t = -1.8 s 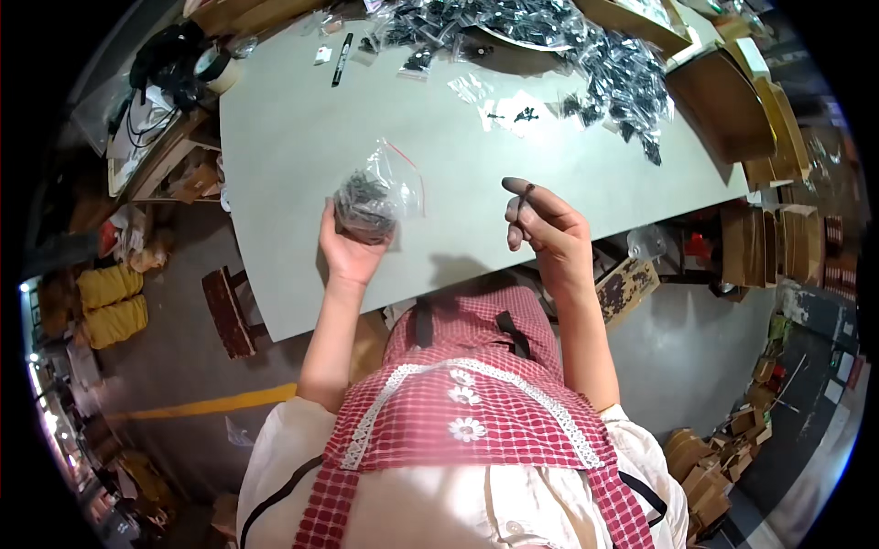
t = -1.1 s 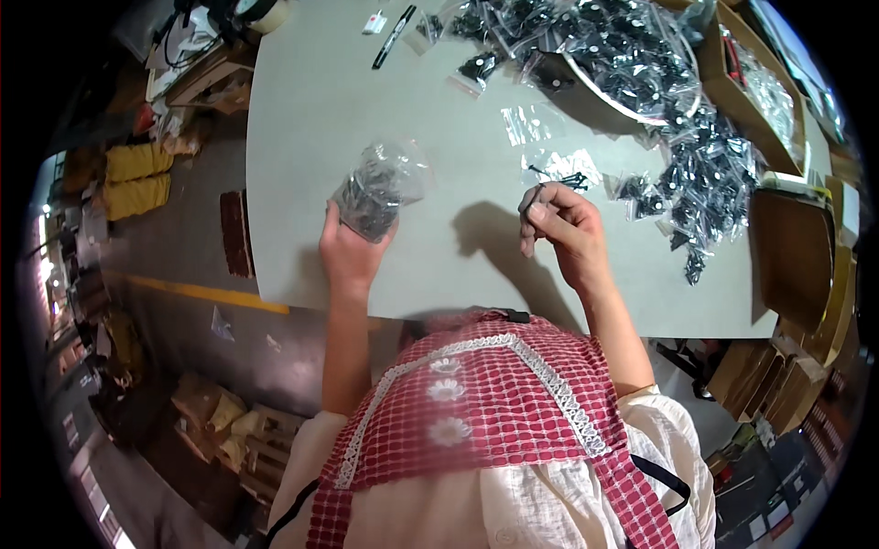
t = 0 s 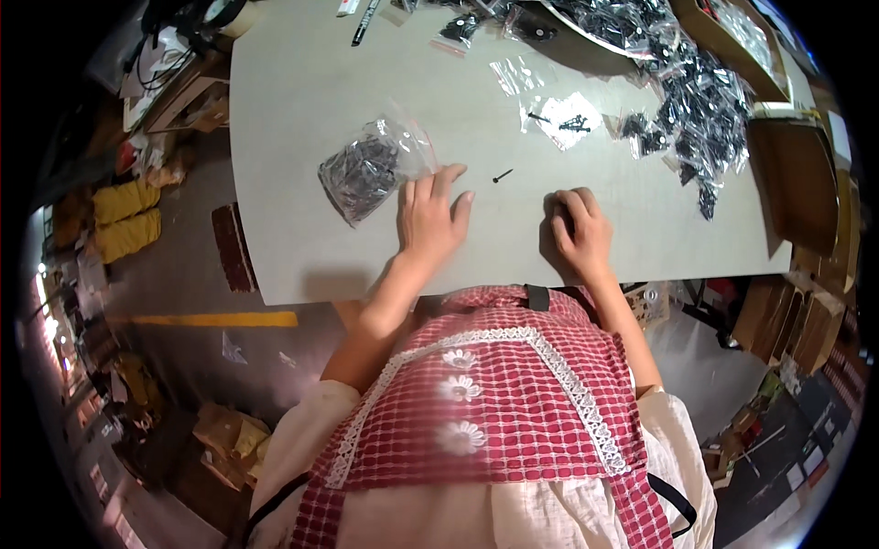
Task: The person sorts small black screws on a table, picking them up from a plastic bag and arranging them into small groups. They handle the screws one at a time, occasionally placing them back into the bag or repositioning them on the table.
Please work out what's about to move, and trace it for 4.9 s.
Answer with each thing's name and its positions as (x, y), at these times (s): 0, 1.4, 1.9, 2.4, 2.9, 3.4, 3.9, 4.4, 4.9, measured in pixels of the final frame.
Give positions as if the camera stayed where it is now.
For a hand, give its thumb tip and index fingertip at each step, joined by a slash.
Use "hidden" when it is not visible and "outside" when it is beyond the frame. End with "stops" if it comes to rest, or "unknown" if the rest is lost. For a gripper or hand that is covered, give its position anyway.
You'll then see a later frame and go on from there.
black screw: (503, 176) (503, 176) (503, 176) (503, 176) (503, 176) (503, 176) (503, 176) (503, 176) (500, 144)
left hand: (467, 195)/(460, 169) (426, 211)/(422, 190) (444, 210)/(456, 206) (415, 320)/(426, 310) (390, 323)/(386, 317) (398, 316)/(391, 312) (461, 318)/(452, 312) (503, 334)/(511, 316) (497, 151)/(486, 140)
right hand: (557, 215)/(557, 195) (609, 343)/(596, 346) (556, 353)/(539, 342) (583, 321)/(583, 317) (576, 338)/(574, 332) (584, 369)/(566, 370) (598, 316)/(598, 308) (626, 299)/(615, 295) (591, 115)/(589, 100)

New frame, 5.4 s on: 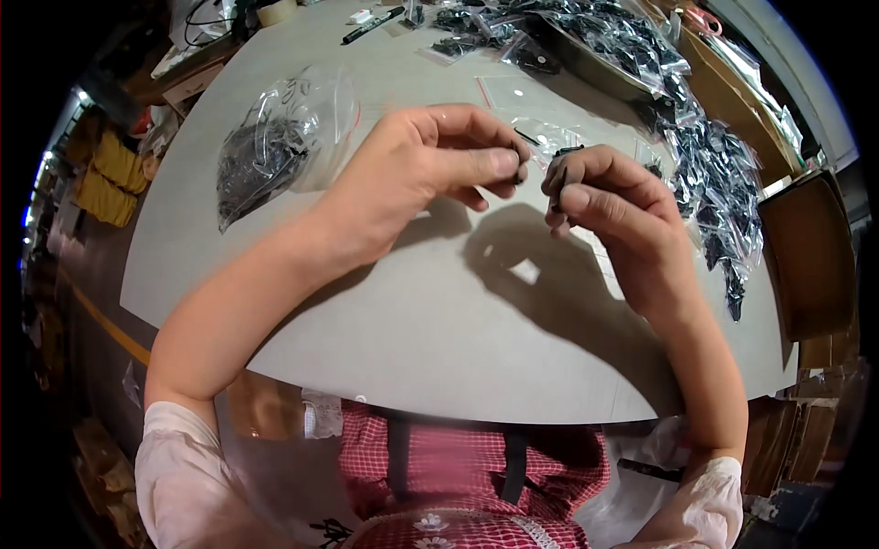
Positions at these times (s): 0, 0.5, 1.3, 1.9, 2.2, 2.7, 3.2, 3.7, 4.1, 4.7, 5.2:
black screw: (519, 172) (522, 201) (507, 199) hidden hidden hidden hidden hidden (501, 208) stops
black screw: (559, 185) (542, 211) (502, 222) (487, 218) (492, 218) (493, 212) (512, 207) (507, 213) (510, 213) stops
left hand: (516, 157)/(520, 160) (514, 194)/(513, 192) (501, 208)/(498, 198) (485, 210)/(484, 207) (484, 215)/(485, 212) (482, 206)/(484, 213) (489, 192)/(490, 203) (490, 205)/(489, 209) (495, 191)/(487, 190) (455, 161)/(460, 158) (487, 195)/(500, 166)
right hand: (576, 193)/(560, 187) (552, 219)/(547, 211) (532, 221)/(529, 187) (549, 207)/(542, 180) (557, 206)/(548, 178) (563, 205)/(554, 177) (575, 147)/(569, 140) (563, 149)/(562, 140) (581, 165)/(567, 141) (633, 128)/(605, 127) (603, 135)/(575, 139)

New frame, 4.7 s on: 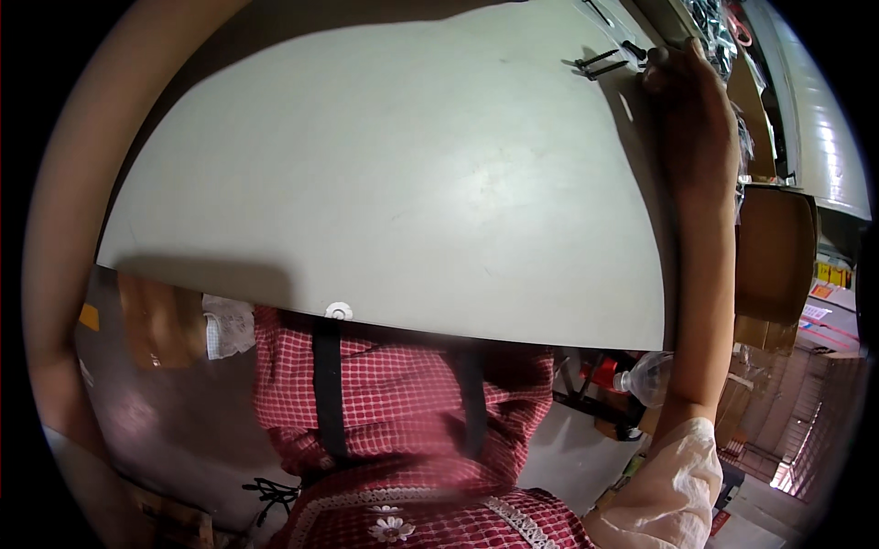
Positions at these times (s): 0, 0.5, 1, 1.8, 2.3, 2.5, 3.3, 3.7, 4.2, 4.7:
black screw: (597, 59) (597, 59) (597, 59) (597, 59) (557, 25) (556, 28) (557, 35) (552, 34) (549, 39) (544, 39)
black screw: (608, 69) (608, 69) (608, 69) (608, 69) (551, 40) (552, 37) (554, 44) (547, 46) (550, 39) (554, 42)
left hand: outside (598, 33)/(593, 17) (641, 84)/(621, 72) (529, 13)/(523, 12) outside/(518, 10) (503, 0)/(523, 13) (513, 6)/(535, 16) (516, 6)/(530, 15) (514, 2)/(520, 16) outside/(491, 10)
right hand: (705, 67)/(672, 49) (686, 55)/(644, 42) (672, 43)/(638, 41) (614, 168)/(610, 116) (589, 161)/(583, 101) (589, 159)/(581, 97) (582, 165)/(577, 105) (578, 166)/(569, 111) (591, 166)/(574, 109) (610, 163)/(598, 101)

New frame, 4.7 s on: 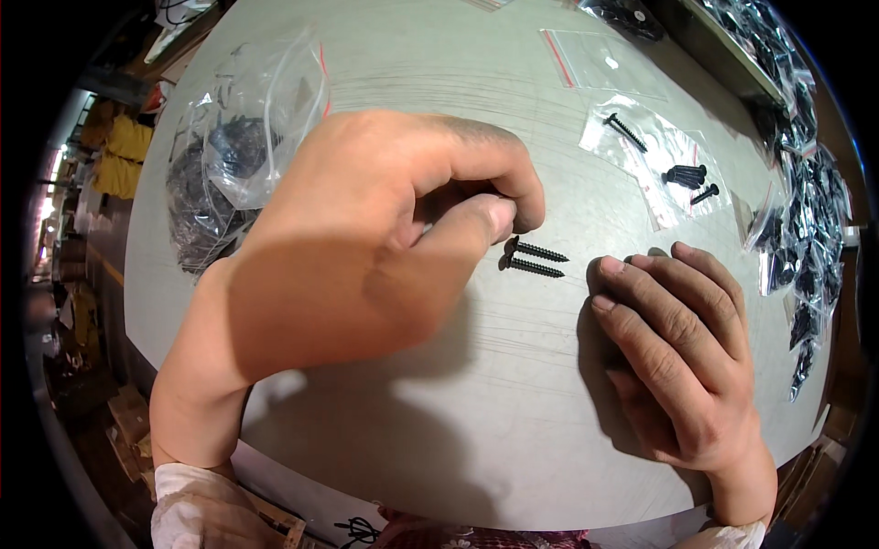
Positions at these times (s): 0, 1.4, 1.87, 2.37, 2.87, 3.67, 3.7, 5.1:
black screw: (538, 251) (538, 251) (538, 251) (535, 232) (509, 191) (546, 221) (550, 225) (535, 267)
left hand: (477, 217)/(486, 221) (474, 190)/(489, 187) (465, 213)/(498, 205) (476, 222)/(498, 210) (456, 215)/(460, 197) (479, 234)/(490, 217) (480, 235)/(494, 218) (193, 38)/outside
right hand: (619, 362)/(607, 301) (610, 358)/(604, 293) (612, 358)/(603, 293) (613, 357)/(602, 297) (561, 531)/(563, 484) outside/(583, 502) outside/(582, 503) (576, 443)/(590, 428)

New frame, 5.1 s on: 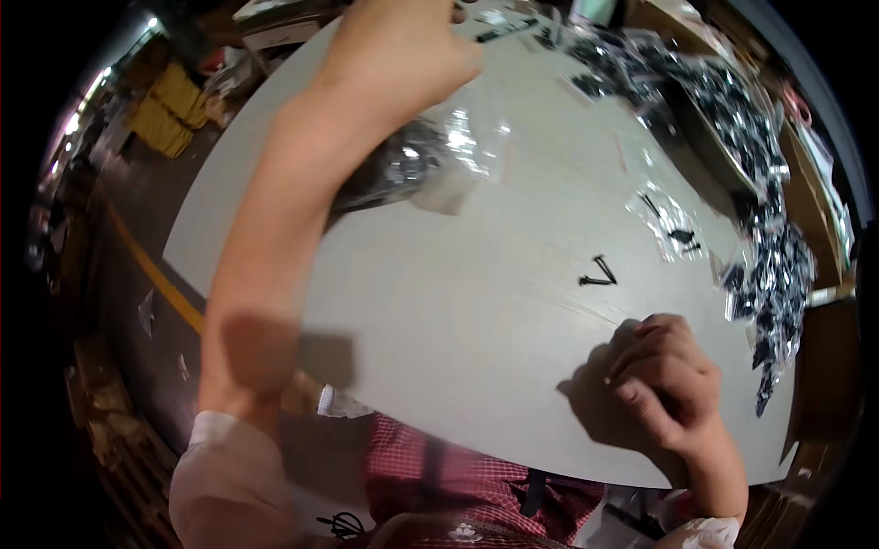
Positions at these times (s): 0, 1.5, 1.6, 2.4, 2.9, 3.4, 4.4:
large clear zip bag of screws: (419, 159) (414, 149) (416, 150) (405, 146) (418, 137) (421, 104) (425, 112)
handful of black screws: hidden hidden hidden (444, 162) (501, 136) (556, 222) (556, 222)
left hand: (436, 38)/(449, 5) (409, 85)/(403, 92) (412, 76)/(409, 83) (405, 74)/(400, 79) (408, 87)/(412, 91) (362, 62)/(359, 63) (549, 137)/(580, 131)
right hand: (616, 390)/(625, 379) (435, 166)/(450, 130) (439, 164)/(453, 128) (449, 162)/(452, 132) (511, 139)/(513, 113) (609, 210)/(597, 192) (684, 276)/(681, 252)

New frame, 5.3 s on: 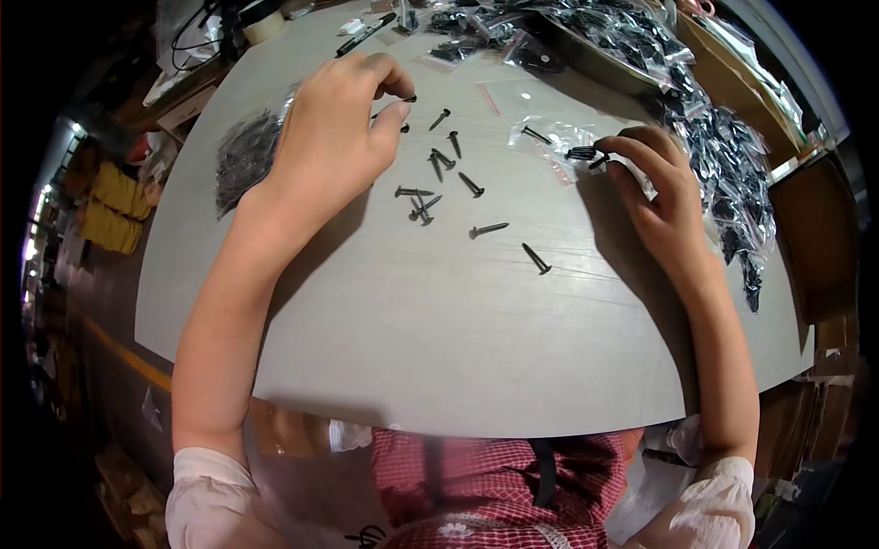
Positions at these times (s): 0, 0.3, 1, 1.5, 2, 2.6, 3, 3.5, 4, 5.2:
black screw: (439, 119) (432, 115) (535, 116) (552, 160) (560, 188) (568, 207) (570, 213) (565, 220) (565, 230) (561, 218)
black screw: (536, 135) (536, 135) (562, 156) (575, 172) (565, 195) (571, 214) (574, 221) (571, 230) (572, 235) (573, 225)
left hand: (400, 108)/(397, 91) (424, 123)/(413, 113) (521, 105)/(529, 124) (544, 159)/(529, 150) (554, 187)/(515, 174) (561, 210)/(509, 189) (557, 211)/(515, 192) (558, 225)/(515, 201) (554, 246)/(514, 207) (549, 218)/(498, 189)
right hand: (619, 170)/(606, 148) (565, 151)/(561, 135) (579, 151)/(554, 120) (597, 170)/(580, 135) (594, 192)/(577, 160) (597, 211)/(582, 170) (600, 219)/(580, 163) (599, 227)/(582, 191) (589, 237)/(580, 193) (599, 220)/(571, 185)

